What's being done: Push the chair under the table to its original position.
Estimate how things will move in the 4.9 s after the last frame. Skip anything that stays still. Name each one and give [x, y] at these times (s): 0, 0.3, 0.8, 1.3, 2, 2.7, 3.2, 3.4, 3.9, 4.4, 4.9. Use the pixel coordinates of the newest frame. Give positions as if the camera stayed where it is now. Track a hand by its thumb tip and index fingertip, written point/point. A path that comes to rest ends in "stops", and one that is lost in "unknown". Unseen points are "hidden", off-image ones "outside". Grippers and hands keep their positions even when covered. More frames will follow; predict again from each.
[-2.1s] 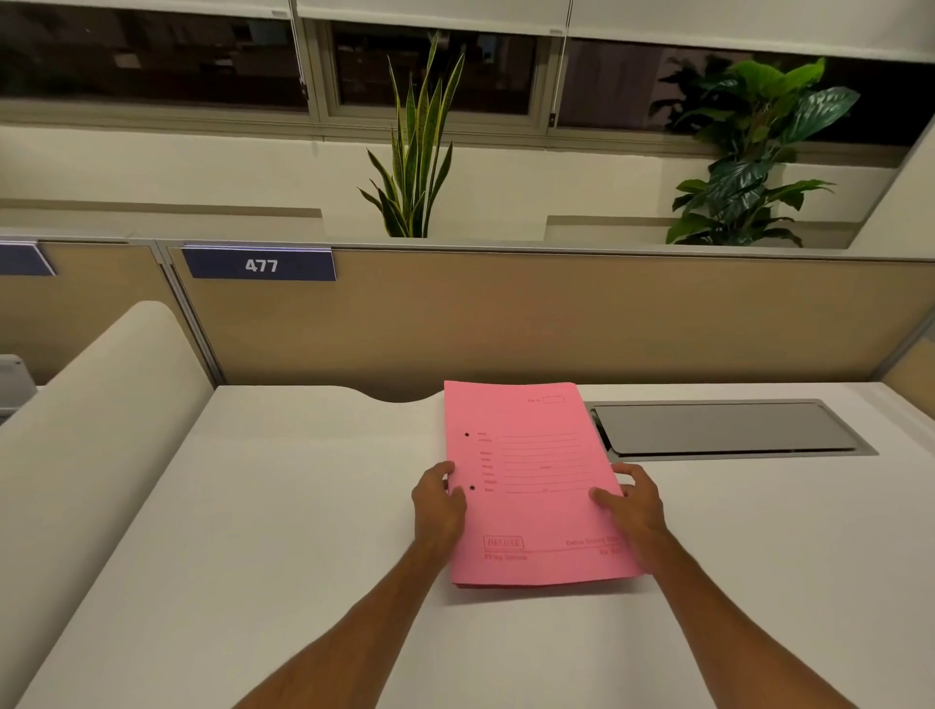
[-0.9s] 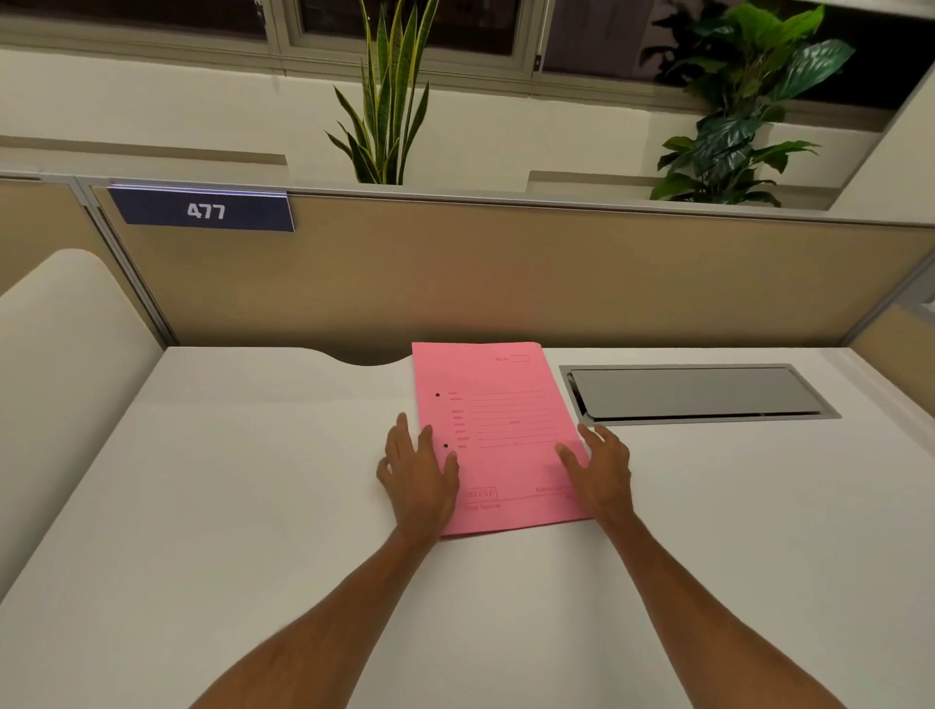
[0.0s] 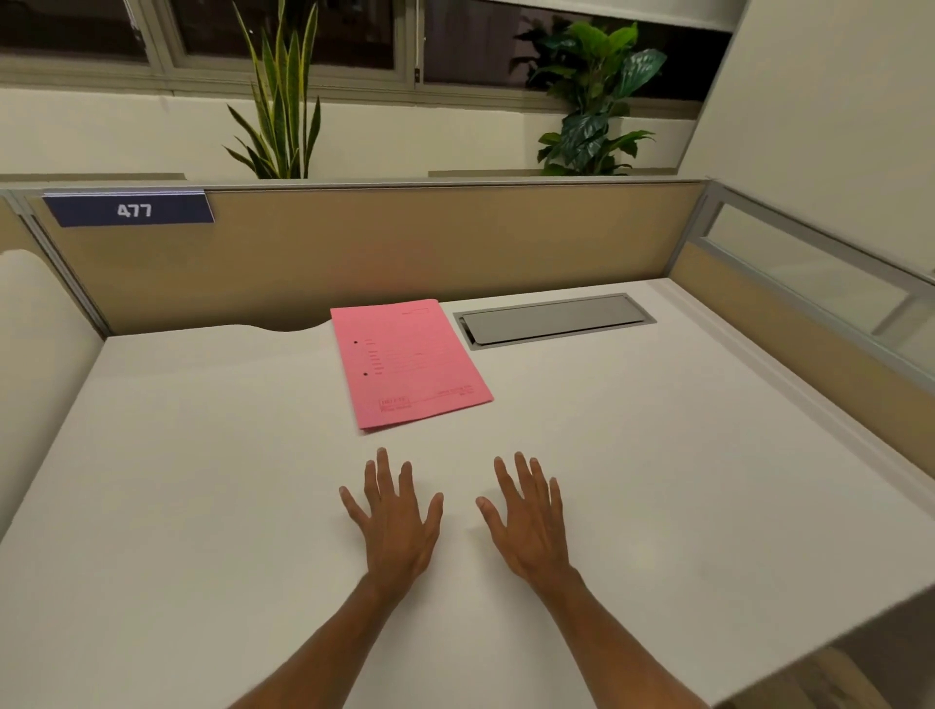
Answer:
left hand: [439, 493]/[409, 470] [468, 537]/[435, 505] [507, 619]/[472, 575] outside outside unknown
right hand: [485, 499]/[502, 456] [510, 554]/[531, 505] [528, 646]/[557, 601] outside outside unknown

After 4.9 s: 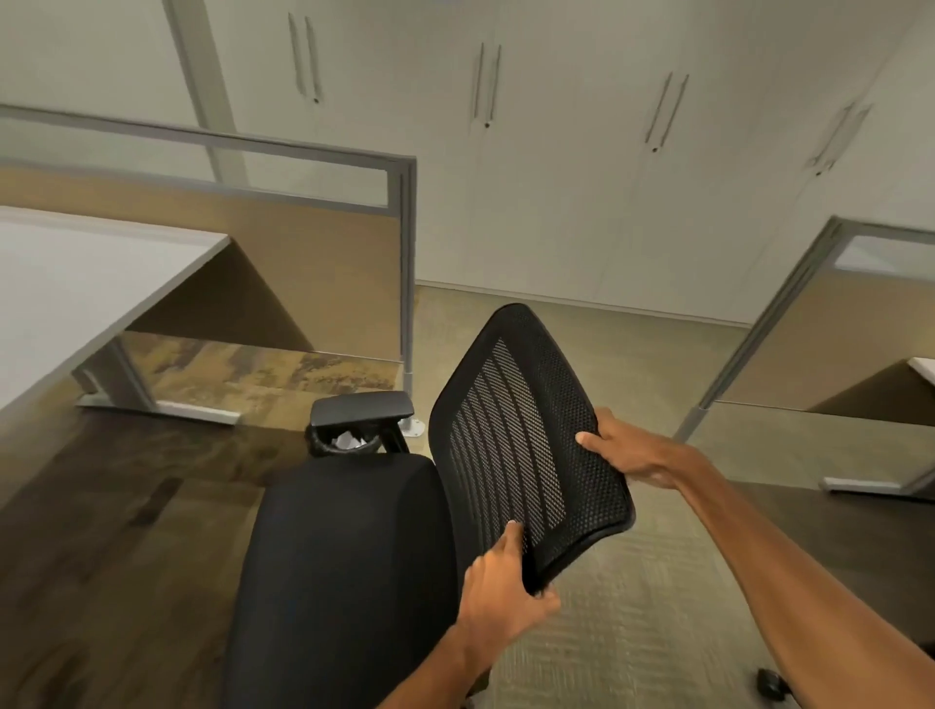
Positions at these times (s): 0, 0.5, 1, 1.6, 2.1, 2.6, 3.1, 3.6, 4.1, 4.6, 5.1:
black mesh-back office chair: [446, 519] [380, 530] [320, 525] [261, 547] [223, 562] [223, 564] [222, 568] [212, 551] [203, 532] [224, 511] [233, 495]
left hand: [552, 585]/[516, 515] [463, 590]/[433, 535] [366, 617]/[341, 555] [239, 668]/[238, 607] [185, 683]/[196, 613] [194, 658]/[187, 599] [189, 639]/[173, 599] [153, 646]/[132, 641] [110, 635]/[85, 614] [233, 454]/[164, 498] [262, 442]/[178, 493]
right hand: [578, 433]/[580, 423] [479, 435]/[490, 452] [399, 453]/[412, 468] [288, 489]/[342, 482] [253, 450]/[270, 427] [241, 425]/[264, 428] [240, 423]/[280, 424] [230, 433]/[266, 435] [219, 437]/[233, 433] [225, 426]/[231, 423] [258, 404]/[244, 404]

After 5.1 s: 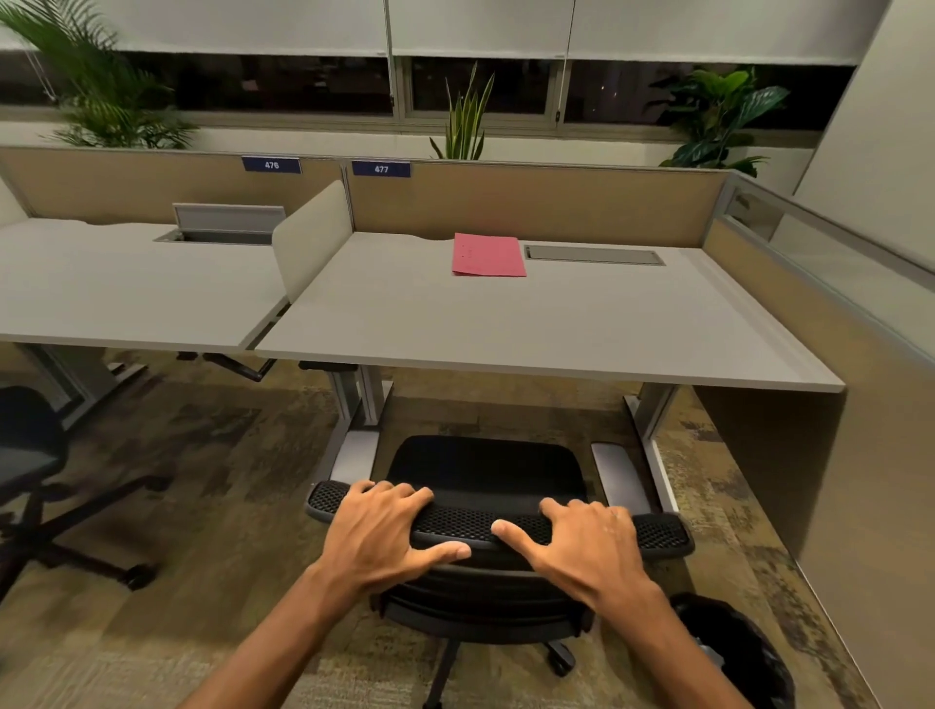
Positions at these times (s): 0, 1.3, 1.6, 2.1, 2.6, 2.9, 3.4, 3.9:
black mesh-back office chair: [489, 544] [502, 455] [498, 437] [508, 416] [534, 407] stops
left hand: [466, 547]/[431, 497] [525, 445]/[473, 437] [531, 424]/[480, 421] [530, 379]/[486, 399] [526, 357]/[492, 383] [520, 353]/[489, 379] [520, 351]/[491, 377] [516, 353]/[496, 342]
right hand: [500, 524]/[542, 511] [546, 430]/[584, 444] [549, 407]/[582, 423] [551, 384]/[577, 397] [555, 366]/[588, 386] [553, 362]/[588, 373] [552, 359]/[580, 375] [557, 353]/[574, 343]

